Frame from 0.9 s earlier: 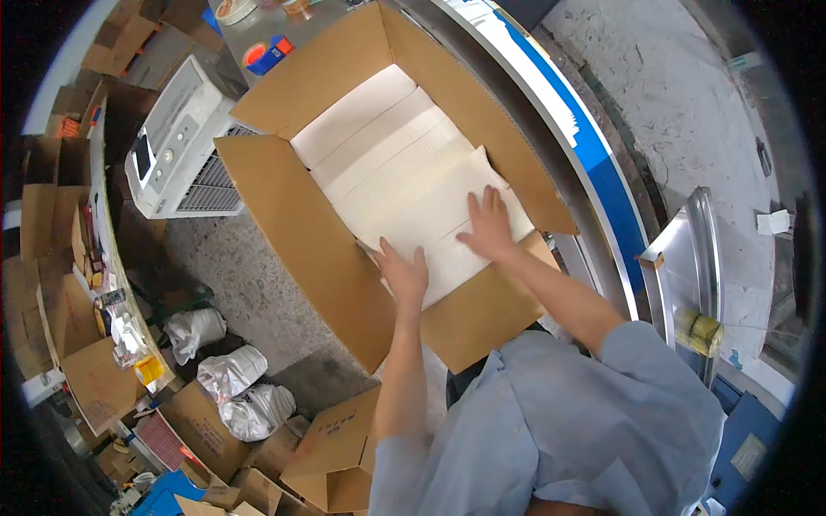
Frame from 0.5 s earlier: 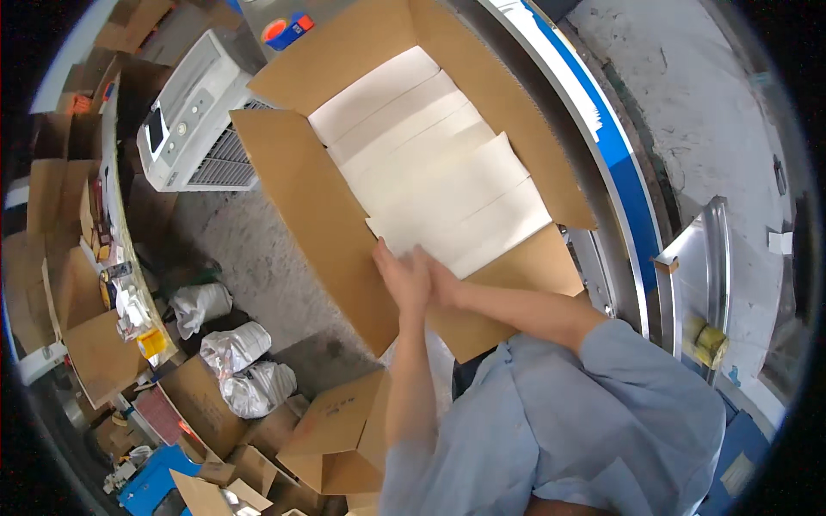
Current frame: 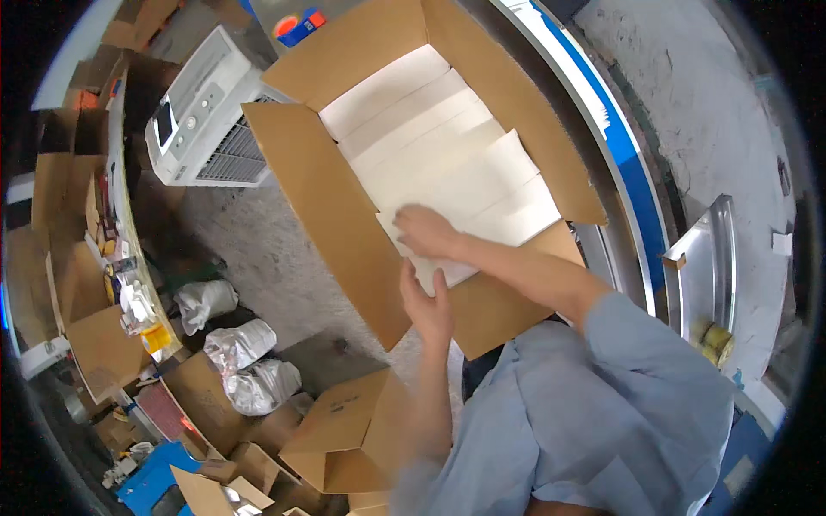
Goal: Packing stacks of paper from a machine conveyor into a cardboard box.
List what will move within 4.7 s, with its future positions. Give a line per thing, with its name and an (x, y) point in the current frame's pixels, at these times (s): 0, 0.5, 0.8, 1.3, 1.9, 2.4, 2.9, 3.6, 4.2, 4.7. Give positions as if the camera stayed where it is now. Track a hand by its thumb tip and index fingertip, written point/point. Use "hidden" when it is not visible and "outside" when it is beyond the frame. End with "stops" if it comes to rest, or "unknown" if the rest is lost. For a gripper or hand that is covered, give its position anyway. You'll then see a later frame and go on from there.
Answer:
jar with yellow label: (712, 342) (712, 342) (712, 342) (712, 342) (712, 342) (712, 342) (712, 342) (712, 342) (707, 311) (700, 398)
left hand: (439, 274)/(408, 262) (447, 301)/(425, 289) (450, 295)/(432, 282) (464, 301)/(446, 283) (559, 330)/(559, 305) (666, 390)/(668, 376) (710, 400)/(690, 390) (712, 408)/(703, 396) (713, 319)/(723, 289) (688, 401)/(708, 378)
right hand: (401, 239)/(397, 226) (423, 192)/(418, 170) (508, 202)/(517, 169) (507, 204)/(522, 173) (567, 340)/(572, 311) (638, 412)/(649, 393) (642, 440)/(646, 429) (699, 411)/(699, 408) (700, 403)/(695, 409) (693, 425)/(695, 427)

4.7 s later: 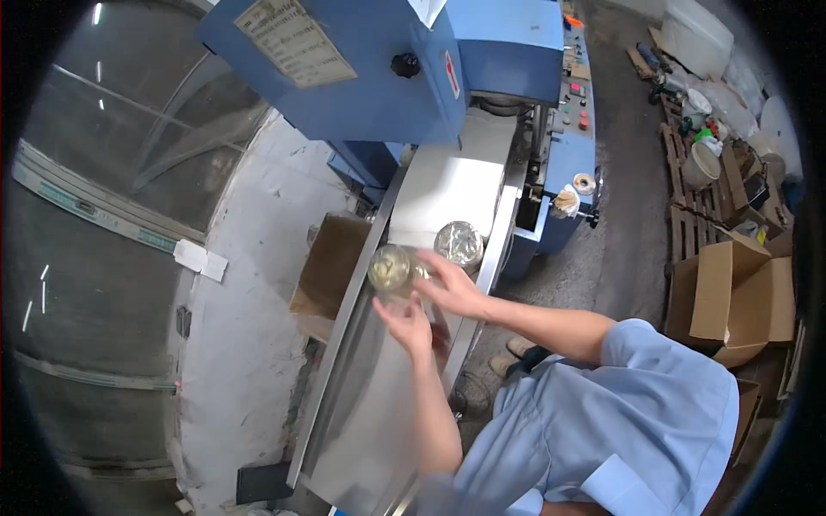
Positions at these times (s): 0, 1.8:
left hand: (416, 296)/(373, 300) (352, 328)/(329, 310)
right hand: (419, 284)/(418, 254) (583, 432)/(596, 423)

